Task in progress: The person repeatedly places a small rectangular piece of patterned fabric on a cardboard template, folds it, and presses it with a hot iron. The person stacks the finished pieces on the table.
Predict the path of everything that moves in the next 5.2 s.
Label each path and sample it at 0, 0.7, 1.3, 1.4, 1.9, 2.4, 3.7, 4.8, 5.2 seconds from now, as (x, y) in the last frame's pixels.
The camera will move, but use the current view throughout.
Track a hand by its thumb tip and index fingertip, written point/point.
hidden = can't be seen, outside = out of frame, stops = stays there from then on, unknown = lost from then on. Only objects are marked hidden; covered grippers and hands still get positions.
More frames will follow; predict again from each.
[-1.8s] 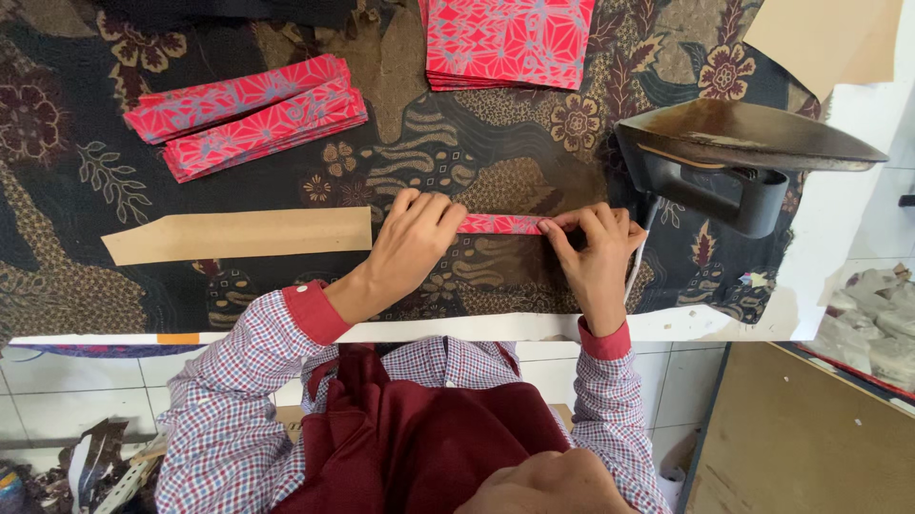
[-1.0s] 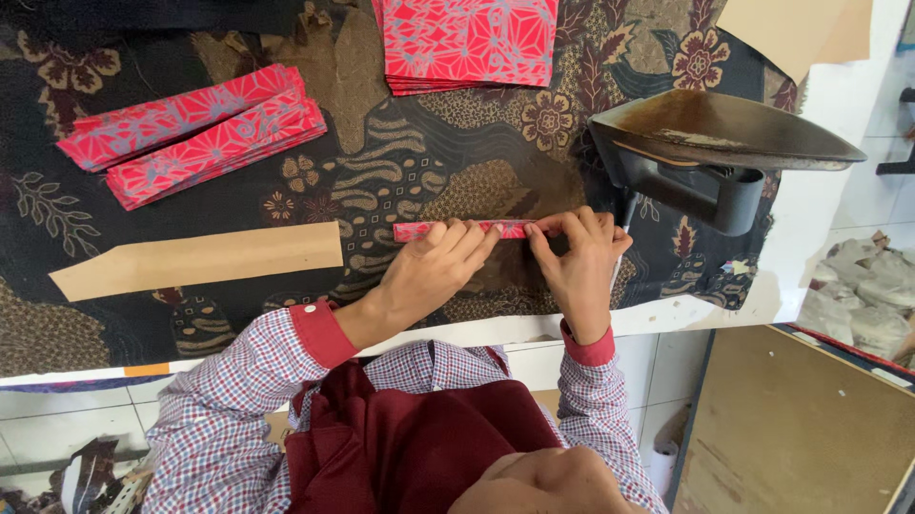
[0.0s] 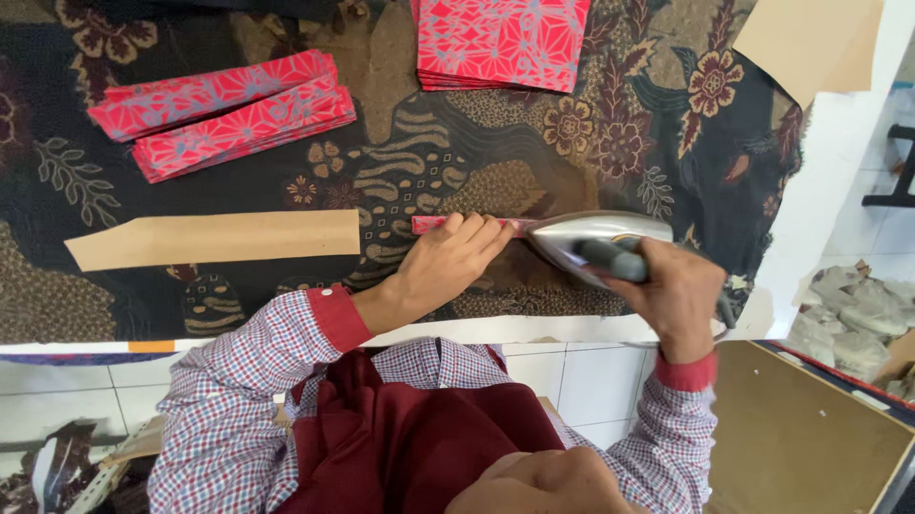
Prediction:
clothes iron: (600, 248) (557, 243) (518, 244) (502, 245) (476, 241) (565, 258) (745, 148) stops
red patterned fabric piece: (483, 226) (444, 230) (429, 231) (419, 227) (435, 230) (451, 232) (336, 175) (161, 139) (171, 92)
left hand: (482, 251)/(506, 217) (420, 239)/(403, 220) (415, 229)/(401, 214) (407, 227)/(401, 213) (382, 234)/(392, 222) (418, 237)/(408, 222) (233, 208)/(223, 202) (31, 182)/(19, 162) (41, 129)/(27, 118)
right hand: (596, 269)/(635, 262) (541, 262)/(577, 252) (505, 269)/(530, 246) (489, 269)/(517, 246) (450, 261)/(495, 246) (548, 259)/(588, 251) (435, 179)/(423, 170) (180, 158)/(139, 117) (234, 70)/(220, 40)

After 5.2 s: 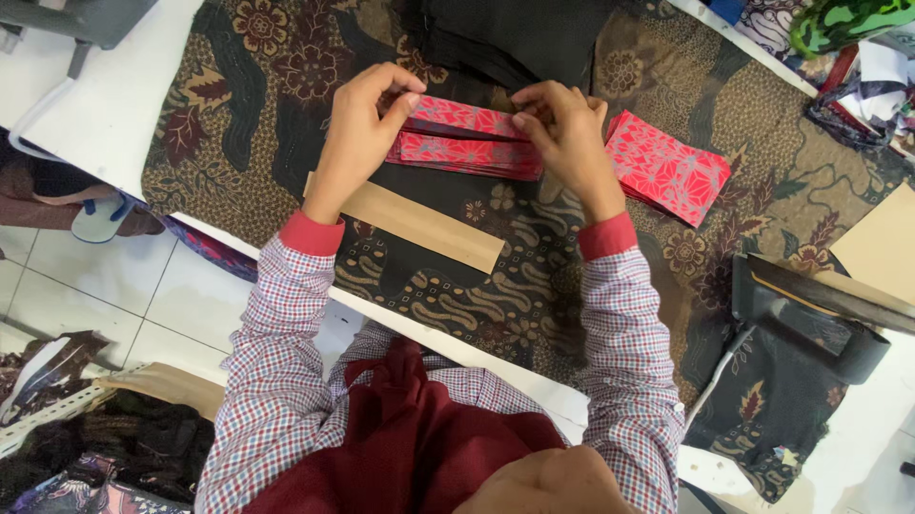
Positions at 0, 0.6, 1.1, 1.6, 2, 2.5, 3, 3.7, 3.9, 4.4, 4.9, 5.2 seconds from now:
long cardboard template: (405, 220) (405, 220) (405, 220) (405, 220) (405, 220) (405, 220) (405, 220) (444, 236) (498, 276) (561, 304) (559, 302) (557, 298)
red patterned fabric piece: (463, 116) (474, 123) (475, 123) (480, 127) (471, 128) (476, 141) stops
red patterned fabric piece: (666, 167) (666, 167) (666, 167) (666, 167) (666, 167) (670, 168) (669, 174) (599, 311) (602, 313) (593, 318) stops
left hand: (415, 94)/(414, 86) (450, 171)/(445, 135) (446, 169)/(452, 141) (457, 139)/(468, 97) (472, 163)/(487, 115) (480, 191)/(496, 134) (457, 256)/(473, 219) (491, 241)/(496, 238) (546, 294)/(557, 290) (537, 275)/(541, 265) (533, 275)/(535, 264) (533, 281)/(542, 272)
right hand: (518, 119)/(523, 102) (514, 174)/(536, 136) (524, 178)/(539, 149) (538, 133)/(535, 112) (536, 132)/(541, 121) (636, 207)/(645, 184) (655, 202)/(651, 199) (575, 337)/(569, 305) (571, 352)/(604, 316) (636, 352)/(667, 348) (635, 348)/(669, 351) (632, 346)/(647, 343)

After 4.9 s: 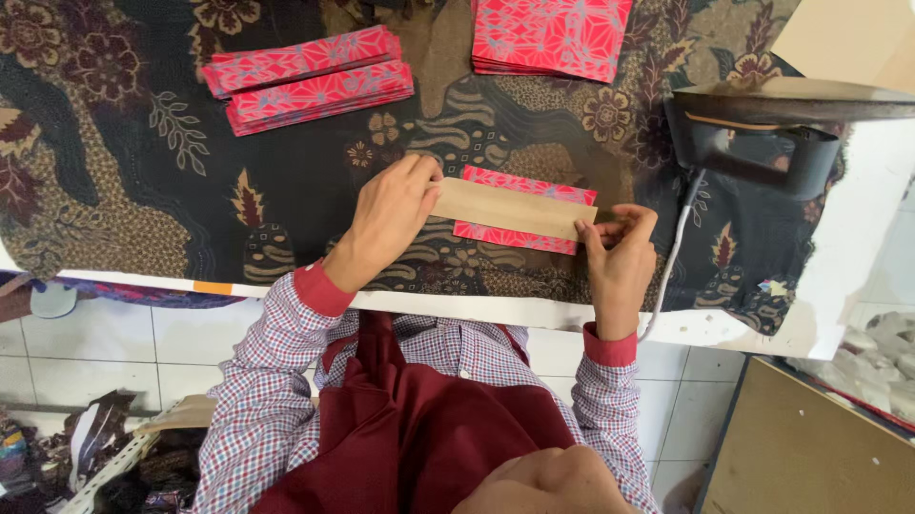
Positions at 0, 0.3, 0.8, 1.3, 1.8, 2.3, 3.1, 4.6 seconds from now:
left hand: (438, 190)/(435, 177) (440, 196)/(444, 183) (484, 231)/(487, 222) (475, 225)/(484, 216) (479, 230)/(483, 219) (481, 215)/(488, 204) (479, 240)/(488, 207) (496, 237)/(508, 198)
right hand: (582, 220)/(618, 210) (577, 219)/(590, 211) (543, 251)/(555, 227) (557, 234)/(563, 227) (555, 243)/(556, 231) (568, 227)/(572, 218) (539, 247)/(562, 222) (538, 246)/(568, 208)

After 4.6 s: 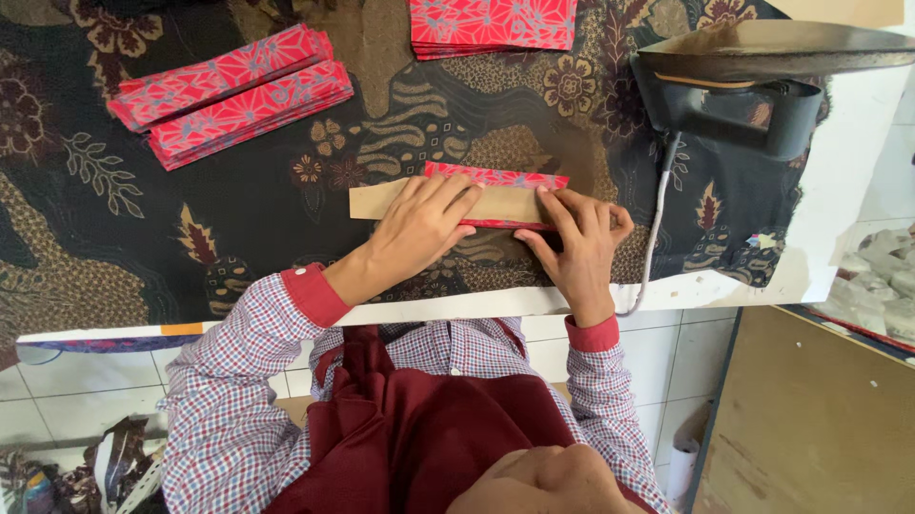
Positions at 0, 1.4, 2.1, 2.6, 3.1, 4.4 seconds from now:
clothes iron: (751, 81) (751, 81) (715, 119) (551, 237) (497, 189) (531, 235)
long cardboard template: (460, 203) (461, 202) (459, 200) (452, 200) (397, 191) (437, 197)
red patterned fabric piece: (495, 196) (501, 207) (498, 202) (495, 207) (467, 220) (450, 207)
left hand: (470, 231)/(477, 189) (496, 226)/(512, 187) (485, 213)/(507, 187) (485, 214)/(496, 193) (426, 229)/(413, 213) (402, 203)/(403, 172)
right hand: (517, 234)/(544, 190) (532, 219)/(537, 200) (723, 154)/(750, 121) (557, 238)/(590, 237) (477, 201)/(516, 178) (528, 238)/(556, 220)

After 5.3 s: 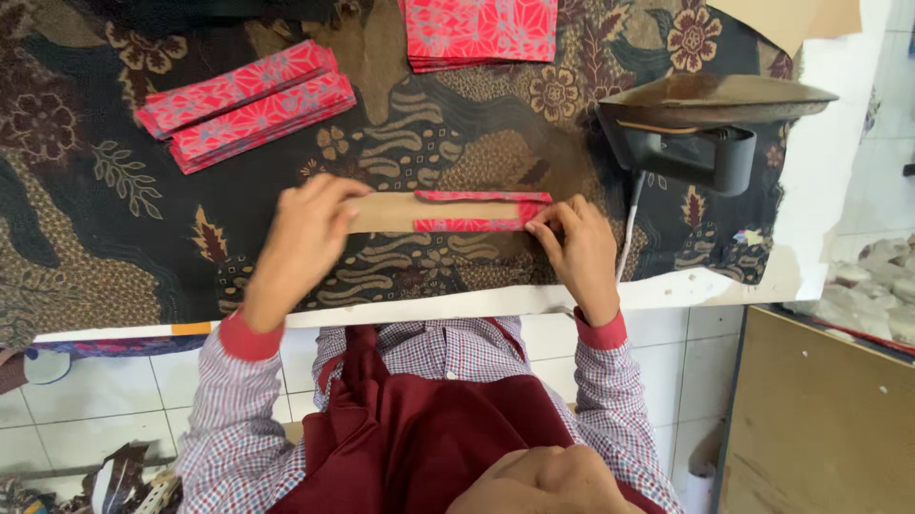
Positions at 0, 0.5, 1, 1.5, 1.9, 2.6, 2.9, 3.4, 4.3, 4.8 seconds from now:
clothes iron: (698, 126) (698, 126) (698, 126) (698, 126) (698, 126) (698, 126) (708, 123) (598, 212) (586, 208) (585, 211)
long cardboard template: (425, 213) (262, 236) stops
red patterned fabric piece: (483, 211) (480, 210) (485, 209) (489, 199) (481, 201) (481, 200) (482, 198) (484, 200) (455, 205) (457, 206)
left hand: (352, 208)/(363, 191) (375, 240)/(382, 226) (453, 233)/(457, 219) (455, 209)/(459, 195) (450, 207)/(455, 189) (482, 224)/(505, 193) (483, 222)/(504, 193) (482, 223)/(502, 196) (445, 221)/(422, 196) (439, 210)/(427, 196)
right hand: (529, 224)/(543, 223) (514, 240)/(509, 224) (499, 241)/(522, 195) (538, 206)/(543, 203) (539, 197)/(549, 200) (548, 197)/(565, 202) (673, 173)/(701, 166) (591, 232)/(625, 212) (571, 231)/(604, 214) (571, 232)/(605, 215)

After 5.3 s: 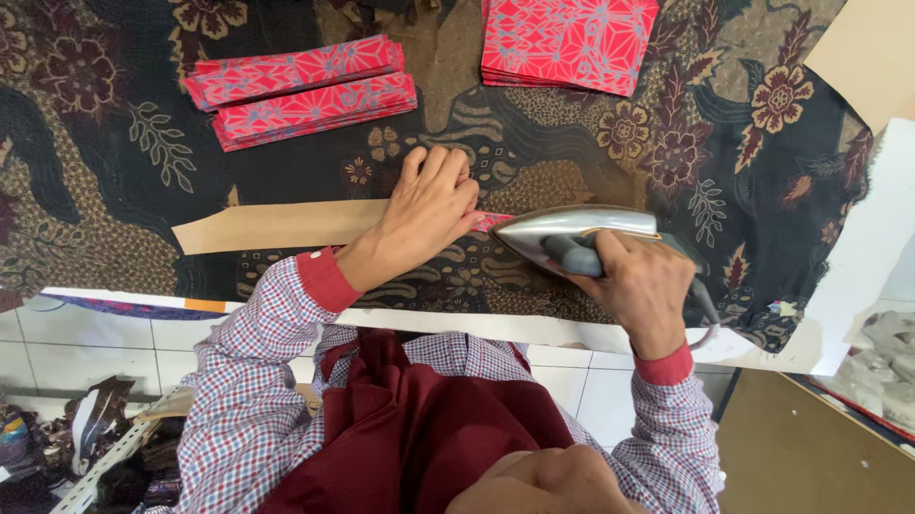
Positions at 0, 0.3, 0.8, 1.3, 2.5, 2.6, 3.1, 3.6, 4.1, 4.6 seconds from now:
clothes iron: (582, 243) (551, 235) (585, 241) (767, 201) (785, 157) stops
red patterned fabric piece: (488, 221) (489, 221) (493, 219) (524, 227) (285, 96) (287, 98) (310, 99) stops
red patterned fabric piece: (568, 41) (568, 41) (568, 41) (568, 41) (568, 41) (568, 41) (568, 41) (580, 1) (588, 46) (507, 245)
left hand: (478, 220)/(464, 205) (445, 203)/(458, 187) (469, 225)/(469, 212) (472, 218)/(476, 199) (195, 109)/(172, 105) (207, 109)/(178, 105) (501, 92)/(509, 65) (536, 25)/(538, 25) (547, 51)/(550, 47) (386, 248)/(386, 217)
right hand: (558, 261)/(593, 245) (522, 252)/(564, 245) (555, 255)/(606, 255) (818, 235)/(809, 220) (365, 74)/(386, 54) (369, 79)/(392, 61) (588, 68)/(596, 32) (580, 77)/(598, 30) (614, 90)/(620, 72) (557, 277)/(549, 257)

